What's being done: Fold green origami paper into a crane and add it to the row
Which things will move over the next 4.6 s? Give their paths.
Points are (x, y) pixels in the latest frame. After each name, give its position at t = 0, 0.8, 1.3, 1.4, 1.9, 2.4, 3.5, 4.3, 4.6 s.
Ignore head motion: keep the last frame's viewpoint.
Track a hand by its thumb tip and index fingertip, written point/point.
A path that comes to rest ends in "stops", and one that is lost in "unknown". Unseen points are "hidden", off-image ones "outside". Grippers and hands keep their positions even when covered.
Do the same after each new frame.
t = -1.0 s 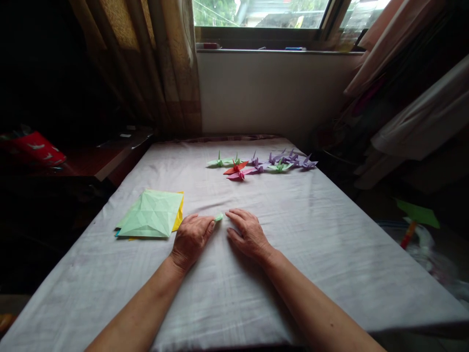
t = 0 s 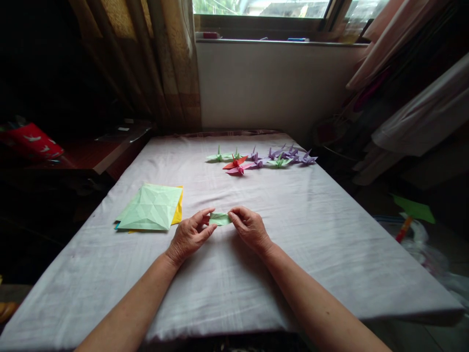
light green origami crane: (220, 219) (218, 223) (219, 229) (218, 229) (218, 230) (217, 231) (216, 226) stops
left hand: (214, 226)/(213, 210) (209, 218)/(213, 210) (212, 223)/(217, 218) (212, 227)/(217, 222) (214, 230)/(217, 227) (212, 225)/(214, 225) (210, 222)/(209, 222) stops
right hand: (230, 214)/(228, 217) (227, 222)/(221, 215) (229, 229)/(218, 226) (228, 229)/(218, 227) (222, 226)/(218, 226) (221, 223)/(220, 226) (218, 218)/(221, 222) (215, 222)/(218, 220) (221, 220)/(218, 222)

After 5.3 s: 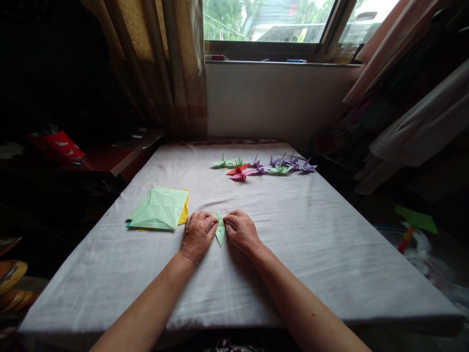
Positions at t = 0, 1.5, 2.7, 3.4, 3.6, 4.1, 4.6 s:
light green origami crane: (221, 230) (220, 226) (219, 222) stops
right hand: (227, 224)/(220, 223) (226, 223)/(219, 223) (223, 224)/(221, 224) (223, 217)/(223, 221) stops

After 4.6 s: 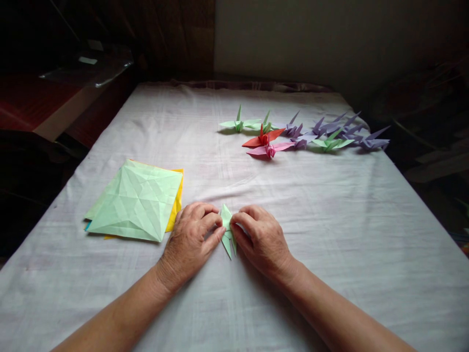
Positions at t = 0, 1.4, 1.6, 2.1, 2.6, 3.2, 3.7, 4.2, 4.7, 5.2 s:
light green origami crane: (227, 231) (228, 233) (222, 225) (222, 234) (231, 233) (232, 235) (227, 245) (235, 241) (228, 256) (230, 245)
left hand: (222, 227)/(221, 228) (222, 231)/(223, 223) (218, 224)/(219, 221) (223, 235)/(221, 225) (215, 228)/(210, 214) (220, 234)/(221, 231) (222, 239)/(225, 236) (222, 242)/(227, 241) (221, 245)/(232, 227) (224, 242)/(216, 244)
right hand: (233, 225)/(231, 227) (236, 225)/(230, 222) (242, 223)/(234, 218) (234, 241)/(231, 229) (245, 233)/(240, 231) (246, 231)/(240, 224) (234, 240)/(232, 243) (242, 234)/(240, 237) (235, 248)/(229, 251) (255, 235)/(241, 236)

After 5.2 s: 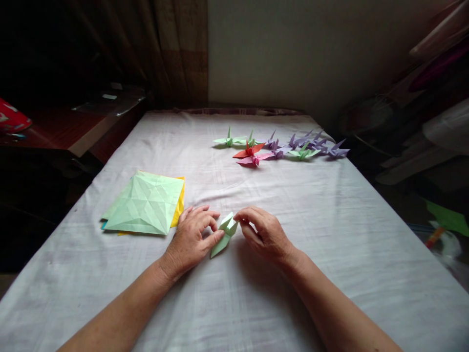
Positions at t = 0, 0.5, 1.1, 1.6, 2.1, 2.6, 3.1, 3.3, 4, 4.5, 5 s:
left hand: (220, 232)/(214, 235) (224, 233)/(224, 221) (224, 237)/(226, 223) (224, 237)/(227, 223) (224, 236)/(224, 229) (227, 234)/(226, 235) (224, 230)/(225, 230) stops
right hand: (243, 221)/(233, 222) (231, 231)/(230, 231) (228, 232)/(227, 233) (234, 228)/(228, 229) (234, 227)/(230, 230) (234, 230)/(228, 232) (233, 232)/(225, 228) (234, 232)/(225, 230) (232, 232)/(226, 235) (232, 229)/(231, 237) (229, 233)/(231, 241)

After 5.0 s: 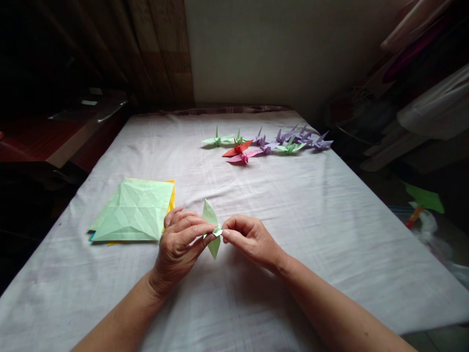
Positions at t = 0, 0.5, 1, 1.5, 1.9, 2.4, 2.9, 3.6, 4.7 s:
light green origami crane: (214, 231) (216, 233) (214, 233) (214, 235) (213, 238) (212, 238) (213, 237) (208, 239) (221, 224)
right hand: (220, 232)/(224, 240) (223, 232)/(228, 238) (223, 232)/(226, 241) (222, 237)/(224, 242) (223, 235)/(223, 243) (222, 234)/(223, 242) (224, 232)/(227, 241) (221, 236)/(221, 241) (226, 214)/(225, 209)

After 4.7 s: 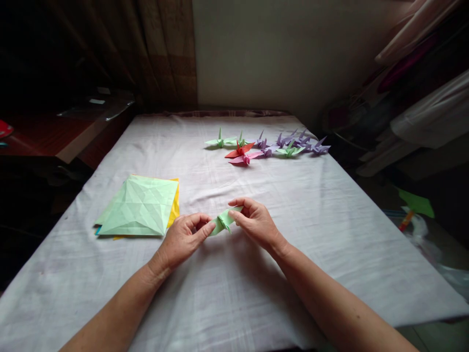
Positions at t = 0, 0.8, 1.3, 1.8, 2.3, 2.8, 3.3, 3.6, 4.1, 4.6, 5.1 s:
light green origami crane: (224, 221) (223, 219) (222, 217) (223, 214) (222, 209) (225, 204) (312, 160) (316, 155) stops
left hand: (217, 225)/(213, 232) (213, 220)/(201, 236) (208, 215)/(198, 233) (209, 215)/(203, 230) (192, 206)/(195, 223) (196, 210)/(197, 225) (201, 213)/(198, 228) stops
right hand: (228, 212)/(228, 207) (236, 210)/(235, 204) (237, 205)/(237, 201) (236, 202)/(234, 199) (242, 201)/(241, 195) (237, 202)/(239, 210) (321, 160)/(318, 166) (322, 156)/(320, 161) (317, 158)/(318, 161) (319, 156)/(318, 160) (315, 167)/(312, 169)

